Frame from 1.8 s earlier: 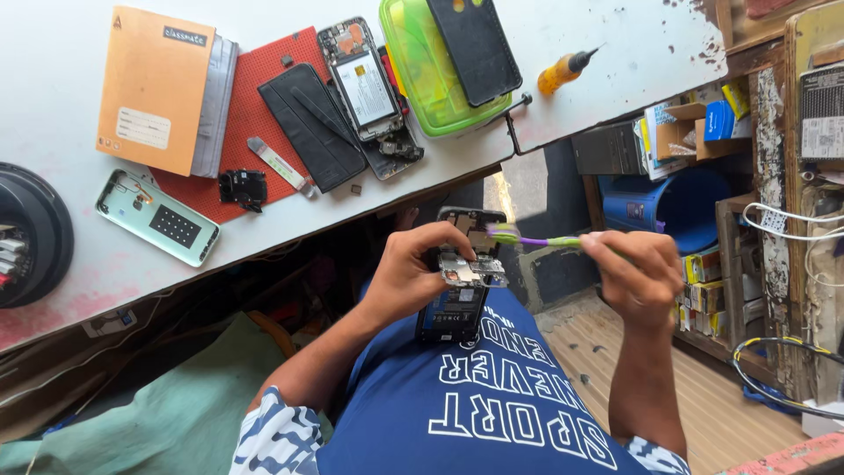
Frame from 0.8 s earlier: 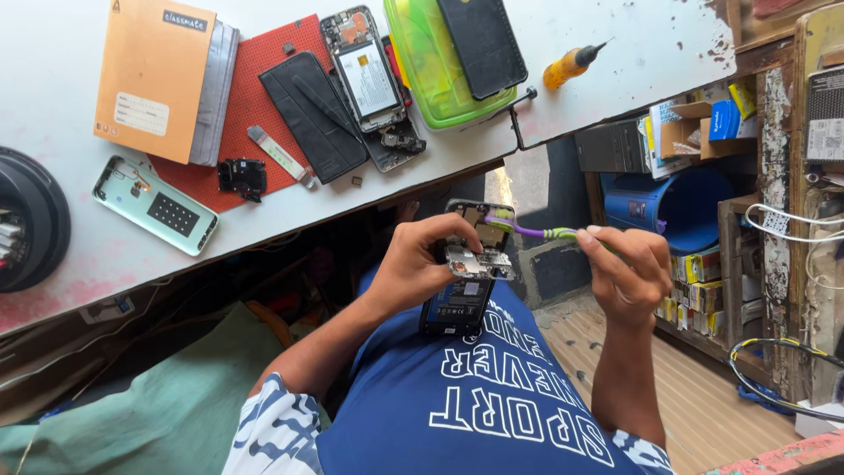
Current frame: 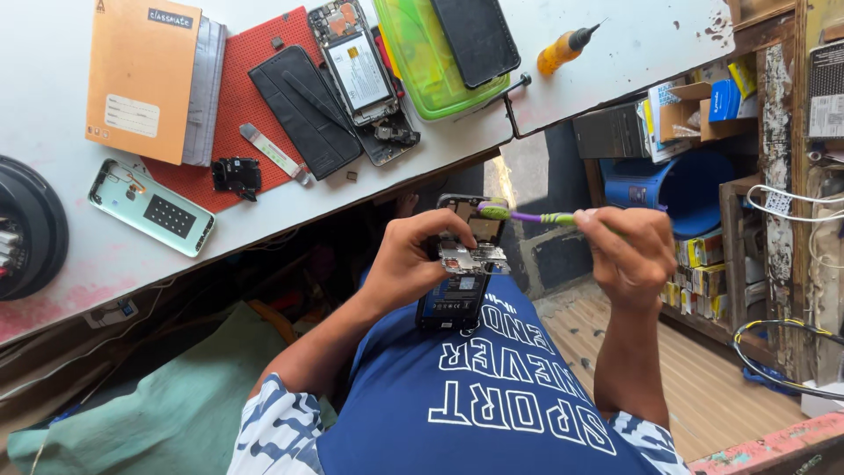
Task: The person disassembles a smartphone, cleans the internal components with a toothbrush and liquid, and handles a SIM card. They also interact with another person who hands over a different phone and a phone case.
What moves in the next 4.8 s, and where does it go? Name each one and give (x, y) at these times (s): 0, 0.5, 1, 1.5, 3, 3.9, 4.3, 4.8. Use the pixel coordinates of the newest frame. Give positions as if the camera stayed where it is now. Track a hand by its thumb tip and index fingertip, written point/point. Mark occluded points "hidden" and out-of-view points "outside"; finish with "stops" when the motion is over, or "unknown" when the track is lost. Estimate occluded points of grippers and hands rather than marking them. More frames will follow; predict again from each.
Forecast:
opened black smartphone with loose circuit board: (463, 261) (467, 246) (471, 248) (469, 248) (357, 290) (328, 287) (340, 295) (347, 272)
green and purple toothbrush: (559, 218) (625, 266) (580, 259) (552, 267) (376, 140) (341, 149) stops
yellow needle-tip squeeze bottle: (563, 50) (563, 50) (563, 50) (563, 50) (563, 50) (563, 50) (522, 19) (502, 167)
left hand: (470, 270)/(469, 251) (462, 271)/(464, 250) (466, 272)/(466, 256) (465, 271)/(463, 258) (358, 285)/(337, 297) (335, 282)/(319, 291) (347, 294)/(325, 308) (354, 274)/(338, 289)
right hand: (583, 235)/(583, 228) (637, 266)/(643, 254) (607, 252)/(602, 247) (598, 255)/(594, 250) (428, 172)/(413, 147) (536, 93)/(599, 59) (505, 33)/outside (535, 157)/(542, 107)

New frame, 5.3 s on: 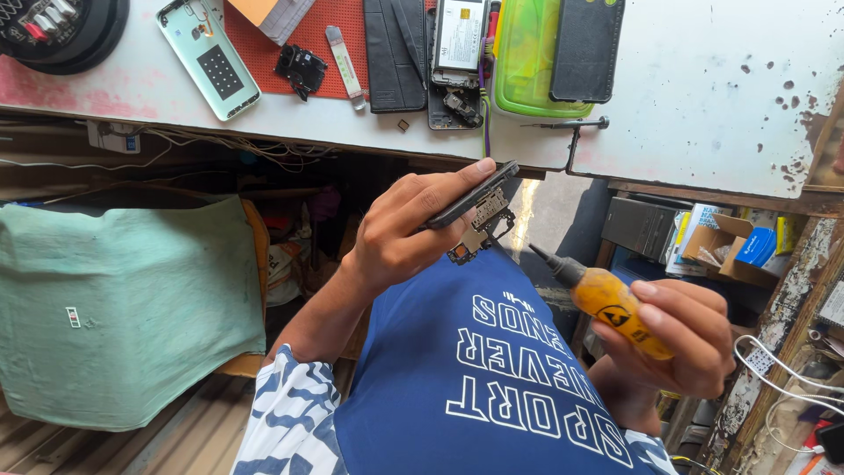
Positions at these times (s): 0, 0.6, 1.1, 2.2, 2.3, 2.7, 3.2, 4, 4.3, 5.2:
opened black smartphone with loose circuit board: (475, 210) (476, 211) (471, 214) (450, 204) (450, 206) (449, 210) (443, 207) (483, 214) (482, 224) (479, 229)
green and purple toothbrush: (487, 116) (487, 116) (487, 116) (487, 116) (487, 116) (487, 116) (517, 153) (583, 264) (568, 270) (569, 261)
yellow needle-tip squeeze bottle: (609, 302) (596, 296) (586, 304) (683, 107) (675, 100) stops
left hand: (472, 216)/(461, 217) (473, 219)/(463, 219) (473, 219)/(463, 218) (457, 211)/(448, 206) (456, 213)/(445, 208) (452, 215)/(442, 210) (448, 218)/(440, 207) (474, 236)/(473, 222) (467, 239)/(472, 230) (477, 248)/(468, 234)
right hand: (590, 322)/(660, 311) (571, 310)/(629, 304) (563, 318)/(625, 313) (658, 113)/(715, 91) (654, 100)/(699, 80) (519, 152)/(527, 134) (530, 191)/(541, 172) (620, 274)/(617, 256) (620, 272)/(619, 254) (612, 258)/(617, 251)

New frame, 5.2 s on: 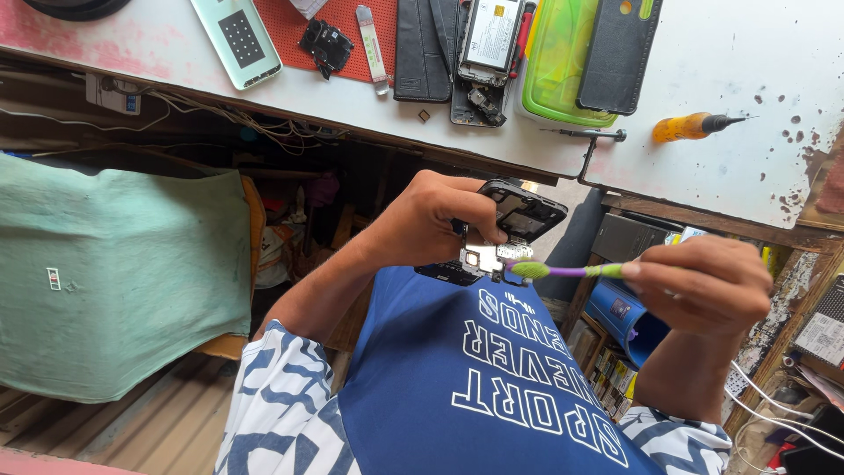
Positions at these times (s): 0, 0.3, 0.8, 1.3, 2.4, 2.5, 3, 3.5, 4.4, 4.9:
opened black smartphone with loose circuit board: (500, 232) (499, 230) (499, 232) (496, 231) (500, 214) stops
green and purple toothbrush: (607, 270) (600, 274) (606, 269) (598, 280) (621, 259) (624, 256) (606, 256) (606, 257) (612, 267) (613, 269)
left hand: (495, 251)/(489, 237) (494, 248)/(491, 237) (492, 248)/(490, 237) (490, 249)/(490, 236) (488, 234)/(485, 224) (486, 233)/(484, 226) (480, 225)/(474, 221) stops
right hand: (624, 273)/(632, 266) (627, 271)/(634, 260) (626, 272)/(633, 260) (630, 269)/(633, 255) (655, 271)/(658, 258) (656, 270)/(657, 255) (650, 270)/(644, 253) stops

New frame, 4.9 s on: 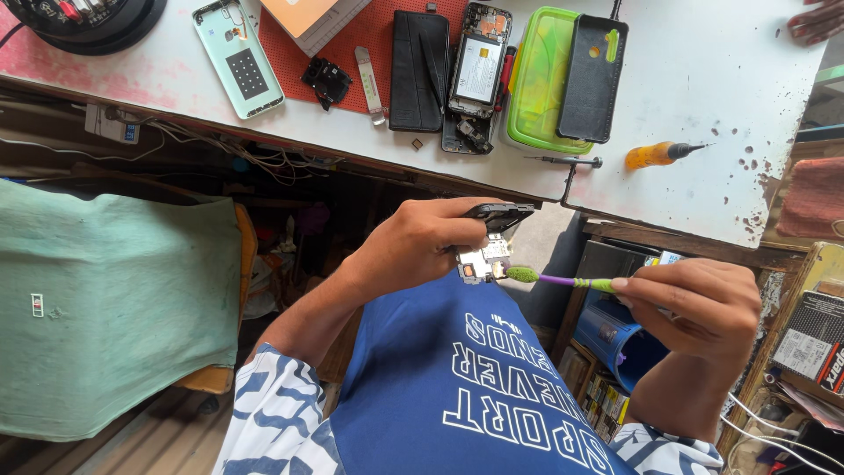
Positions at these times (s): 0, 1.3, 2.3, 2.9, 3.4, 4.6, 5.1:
opened black smartphone with loose circuit board: (489, 235) (490, 233) (490, 233) (493, 235) (489, 236) (432, 58) (417, 33)
green and purple toothbrush: (596, 284) (597, 279) (599, 276) (605, 262) (605, 241) (551, 118) (527, 113)
left hand: (473, 247)/(467, 242) (472, 244)/(471, 238) (472, 246)/(475, 237) (479, 255)/(482, 244) (482, 260)/(478, 250) (403, 79)/(412, 67) (389, 52)/(397, 37)
right hand: (627, 288)/(624, 273) (627, 288)/(622, 271) (629, 282)/(627, 269) (638, 273)/(631, 260) (635, 244)/(633, 233) (575, 129)/(573, 103) (555, 120)/(556, 91)

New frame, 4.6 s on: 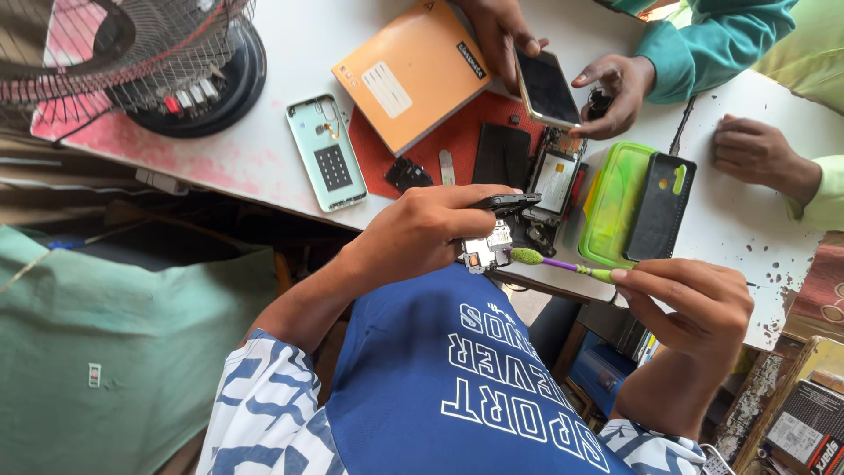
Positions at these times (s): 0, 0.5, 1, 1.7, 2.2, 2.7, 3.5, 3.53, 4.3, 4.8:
opened black smartphone with loose circuit board: (493, 224) (482, 202) (475, 195) (474, 193) (481, 211) (479, 211) (478, 206) stops
green and purple toothbrush: (597, 273) (569, 259) (563, 240) (686, 254) (593, 243) (587, 242) (555, 263) (560, 262) (549, 258) (548, 259)
left hand: (464, 236)/(475, 233) (453, 211)/(464, 206) (448, 206)/(461, 201) (462, 205)/(452, 198) (474, 225)/(453, 211) (479, 235)/(464, 217) (463, 224)/(437, 211) (463, 222)/(435, 210) (465, 214)/(439, 208) (461, 210)/(440, 207)
right hand: (619, 284)/(621, 270) (602, 278)/(606, 259) (595, 270)/(597, 250) (685, 279)/(710, 275) (590, 268)/(599, 248) (583, 268)/(591, 250) (558, 294)/(571, 278) (561, 292)/(575, 276) (552, 284)/(566, 268) (559, 281)/(569, 264)

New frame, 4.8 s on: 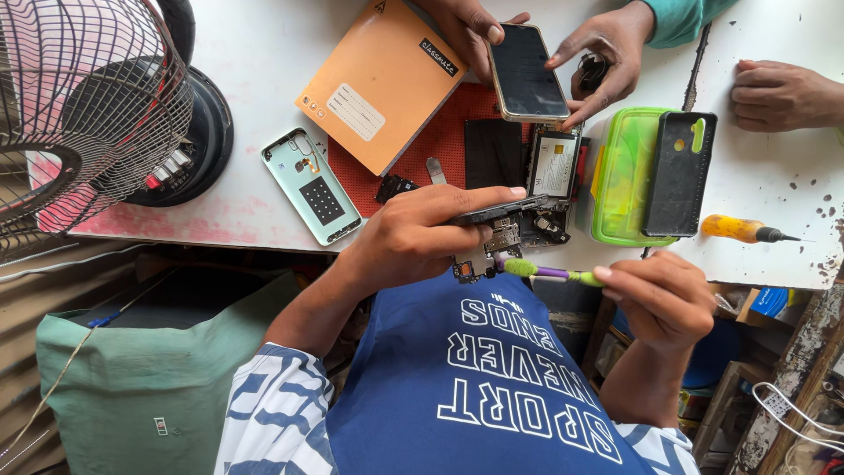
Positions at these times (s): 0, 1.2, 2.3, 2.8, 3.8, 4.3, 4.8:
opened black smartphone with loose circuit board: (494, 228) (487, 250) (459, 246) (475, 264) stops
green and purple toothbrush: (587, 277) (696, 251) (663, 205) stops
left hand: (482, 240)/(459, 243) (488, 266)/(469, 262) (464, 257)/(458, 241) (481, 273)/(476, 255) (479, 267)/(480, 251) stops
right hand: (602, 281)/(610, 264) (689, 263)/(710, 256) (523, 264)/(529, 255) (512, 262)/(518, 254) stops

